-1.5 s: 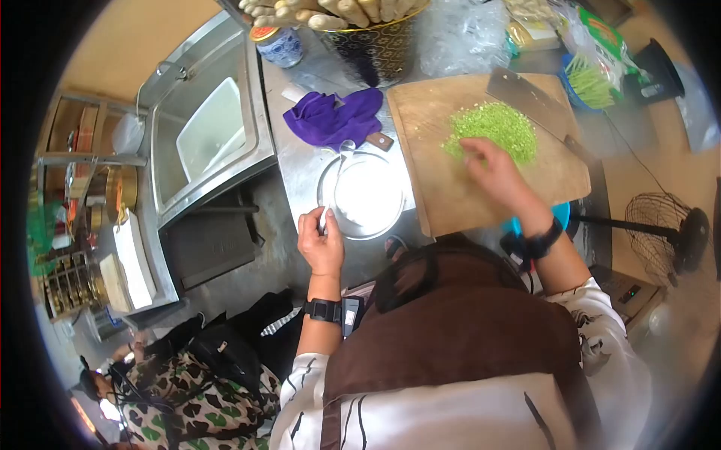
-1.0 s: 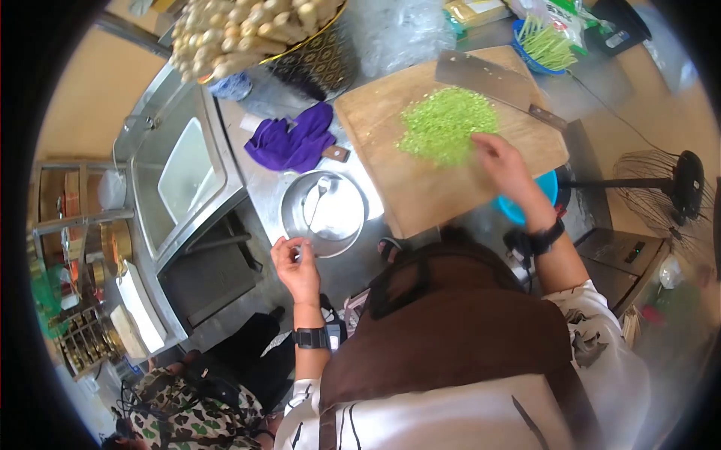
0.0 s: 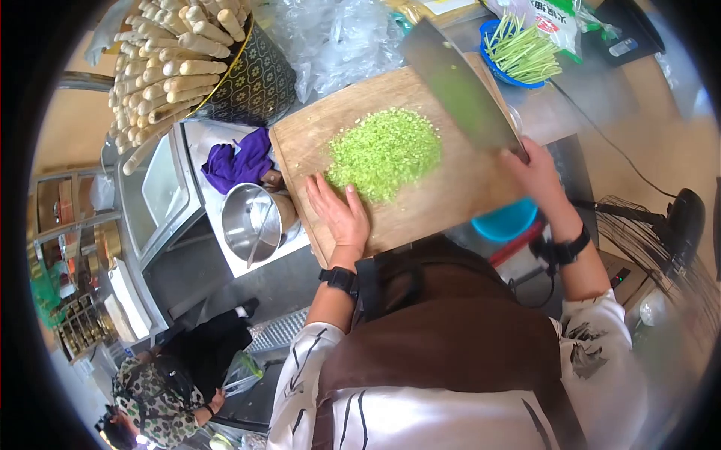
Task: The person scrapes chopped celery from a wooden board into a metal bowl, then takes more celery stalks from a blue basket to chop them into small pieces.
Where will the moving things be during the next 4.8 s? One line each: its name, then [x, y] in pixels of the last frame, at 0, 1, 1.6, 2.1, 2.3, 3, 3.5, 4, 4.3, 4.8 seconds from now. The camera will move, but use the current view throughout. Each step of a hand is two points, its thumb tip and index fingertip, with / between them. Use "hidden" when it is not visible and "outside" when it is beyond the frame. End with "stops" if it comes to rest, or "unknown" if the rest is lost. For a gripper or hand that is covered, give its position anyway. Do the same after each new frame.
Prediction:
steel cleaver with wooden handle: [471, 99] [428, 229] [370, 230] [309, 253] [309, 255] [432, 166] [468, 158] [428, 209] [415, 210] [329, 246]
pile of chopped celery: [384, 153] [379, 152] [332, 173] [255, 213] [256, 206] [260, 219] stops
left hand: [347, 188]/[318, 174] [415, 196]/[385, 170] [326, 205]/[276, 194] [260, 219]/[226, 219] [253, 209]/[226, 211] [301, 195]/[304, 183] [355, 170]/[327, 157] [415, 176]/[377, 149] [403, 175]/[358, 149] [280, 225]/[229, 226]
right hand: [503, 154]/[506, 149] [443, 259]/[453, 265] [401, 263]/[411, 267] [331, 272]/[347, 274] [339, 271]/[357, 275] [465, 211]/[468, 226] [489, 197]/[494, 205] [445, 239]/[452, 247] [444, 246]/[449, 252] [358, 271]/[375, 271]

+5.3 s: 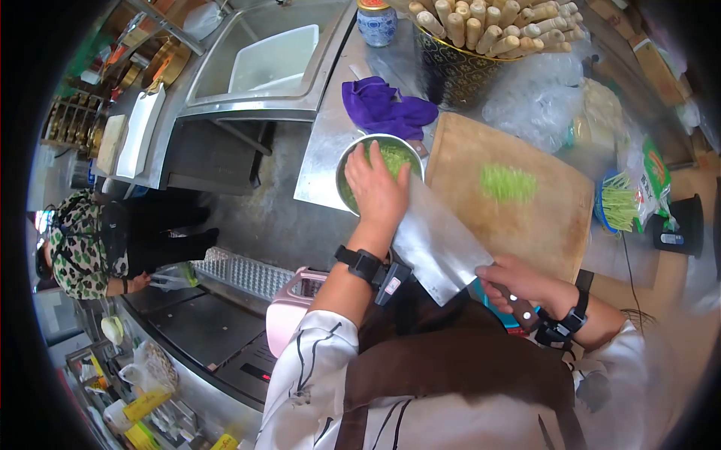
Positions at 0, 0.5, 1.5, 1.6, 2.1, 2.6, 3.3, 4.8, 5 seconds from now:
steel cleaver with wooden handle: [444, 245] [514, 229] [530, 205] [514, 203] [486, 189] [424, 195] [416, 189] [433, 198] [424, 180]
pile of chopped celery: [391, 161] [396, 175] [396, 175] [396, 175] [396, 175] [378, 170] [369, 178] [364, 166] [364, 166]
left hand: [404, 166]/[373, 142] [410, 150]/[415, 148] [507, 179]/[500, 155] [506, 179]/[498, 155] [496, 174]/[478, 128] [413, 163]/[395, 137] [390, 158]/[385, 151] [377, 159]/[366, 145] [437, 189]/[416, 140]
right hand: [478, 271]/[489, 285] [531, 286]/[531, 298] [525, 244]/[525, 255] [512, 243]/[513, 255] [495, 249]/[495, 258] [442, 248]/[446, 258] [442, 244]/[447, 248] [470, 247]/[472, 253] [455, 233]/[459, 239]

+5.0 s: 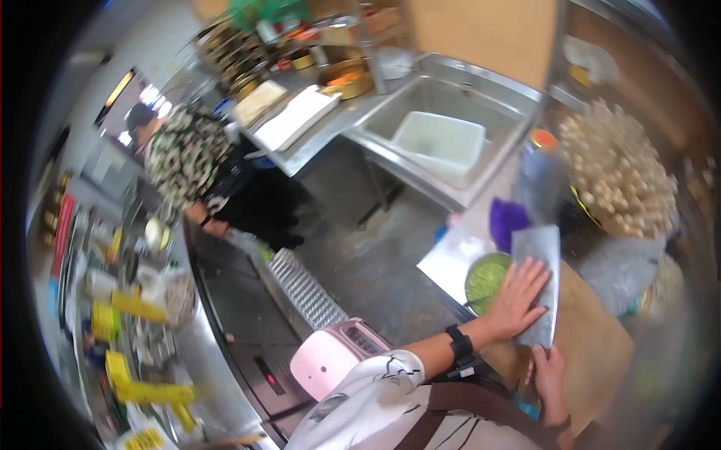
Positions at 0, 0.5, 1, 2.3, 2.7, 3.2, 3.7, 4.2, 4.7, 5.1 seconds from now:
steel cleaver with wooden handle: [537, 299] [531, 310] [535, 298] [594, 346] stops
bunch of celery stalks: [649, 369] [649, 369] [649, 369] [649, 369] [649, 370] [651, 367] [651, 370] [664, 358] [604, 323] [568, 331]
left hand: [540, 309]/[544, 271] [506, 261]/[497, 238] [498, 261]/[526, 268] [610, 337]/[631, 308] [651, 368]/[662, 343] [654, 371]/[660, 346] [646, 388]/[660, 368] [660, 380]/[676, 356] [610, 355]/[625, 335] [568, 354]/[593, 318]
right hand: [535, 344]/[534, 351] [539, 355]/[533, 362] [546, 339]/[538, 349] [635, 392]/[636, 402] [640, 382]/[648, 389] [642, 378]/[658, 378] [647, 373]/[664, 364] [669, 367]/[686, 355] [615, 349]/[626, 319] [645, 368]/[638, 373]

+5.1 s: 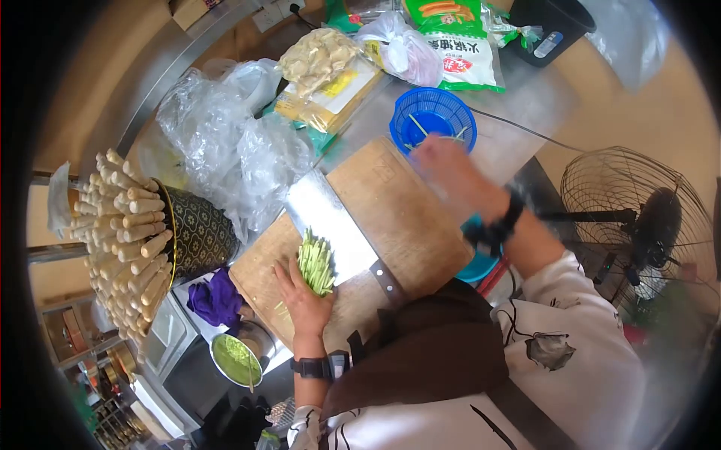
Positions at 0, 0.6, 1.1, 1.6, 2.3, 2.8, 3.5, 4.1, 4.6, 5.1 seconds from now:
steel cleaver with wooden handle: [341, 236] [341, 236] [341, 236] [341, 236] [341, 236] [341, 236] [341, 236] [338, 231] [362, 226] [338, 259]
bunch of celery stalks: [315, 264] [319, 267] [318, 283] [318, 283] [322, 272] [326, 281] [321, 278] [327, 272] [328, 274] [326, 285]
left hand: [332, 292]/[289, 259] [335, 300]/[281, 276] [308, 338]/[269, 333] [304, 348]/[278, 339] [328, 284]/[297, 264] [308, 274]/[285, 258] [342, 296]/[293, 262] [343, 296]/[302, 273] stops
right hand: [412, 152]/[419, 159] [423, 141]/[432, 107] [425, 127]/[423, 120] [315, 291]/[301, 294] [305, 228]/[308, 225] [451, 244]/[451, 247] [472, 278]/[471, 274] [379, 281]/[384, 259] [413, 265]/[406, 252] [399, 289]/[393, 280]

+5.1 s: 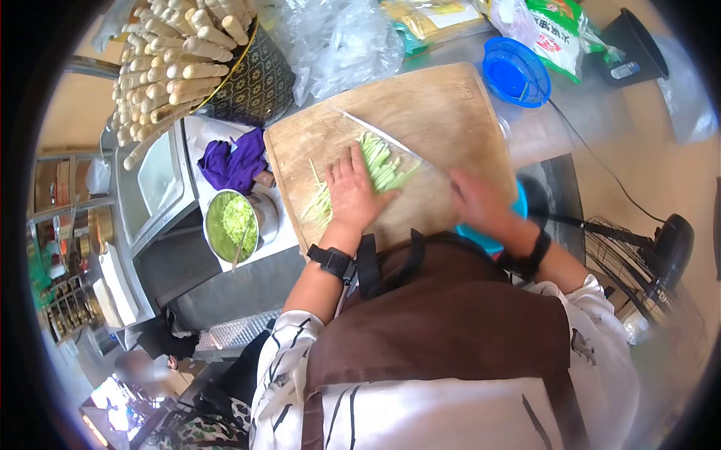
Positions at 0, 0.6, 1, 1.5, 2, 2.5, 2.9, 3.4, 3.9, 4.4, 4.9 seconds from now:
steel cleaver with wooden handle: [398, 145] [406, 142] [395, 149] [382, 158] [432, 129] [421, 105] [419, 112] stops
bunch of celery stalks: [370, 172] [368, 175] [371, 176] [360, 187] [367, 173] [365, 184] [360, 188] stops
left hand: [390, 188]/[352, 144] [373, 174]/[340, 148] [393, 189]/[355, 147] [389, 188]/[353, 151] [402, 175]/[368, 132] [393, 178]/[341, 140] [355, 165]/[335, 148] [347, 171]/[331, 156] [347, 174]/[335, 159] [341, 180]/[329, 165] [300, 185]/[290, 176]
right hand: [455, 190]/[451, 180] [453, 186]/[457, 180] [442, 198]/[447, 191] [438, 200]/[440, 194] [470, 178]/[471, 166] [468, 135]/[470, 124] [515, 100]/[524, 97] [519, 88]/[517, 89] [500, 99]/[496, 96] [501, 90]/[501, 89] [394, 154]/[395, 160]

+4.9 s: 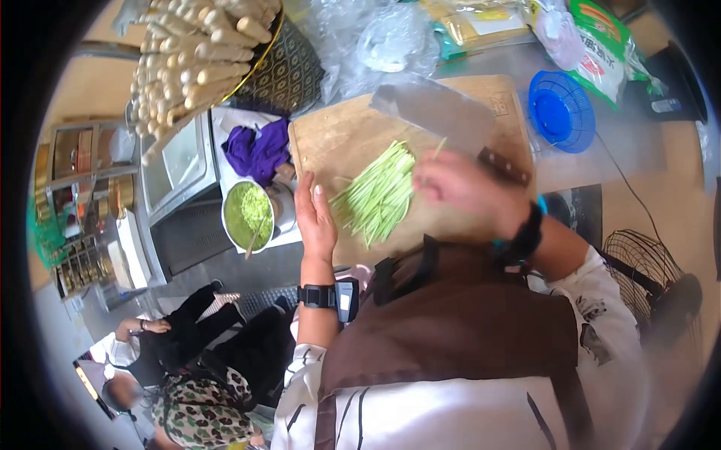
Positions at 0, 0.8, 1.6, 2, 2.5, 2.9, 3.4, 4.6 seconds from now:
steel cleaver with wooden handle: [448, 120] [448, 120] [448, 120] [448, 120] [448, 120] [448, 120] [448, 120] [428, 139]
bunch of celery stalks: [380, 192] [380, 192] [380, 192] [380, 192] [391, 181] [390, 185] [392, 182] [393, 193]
left hand: [318, 188]/[310, 175] [368, 248]/[357, 248] [338, 238]/[332, 239] [337, 215]/[332, 215] [409, 209]/[379, 147] [411, 202]/[382, 149] [409, 197]/[380, 153] [397, 185]/[379, 183]
right hand: [415, 171]/[415, 176] [383, 207]/[371, 193] [437, 194]/[432, 182] [447, 194]/[443, 182] [440, 180]/[440, 168] [394, 162]/[390, 136] [417, 146]/[414, 123] [474, 189]/[466, 169]

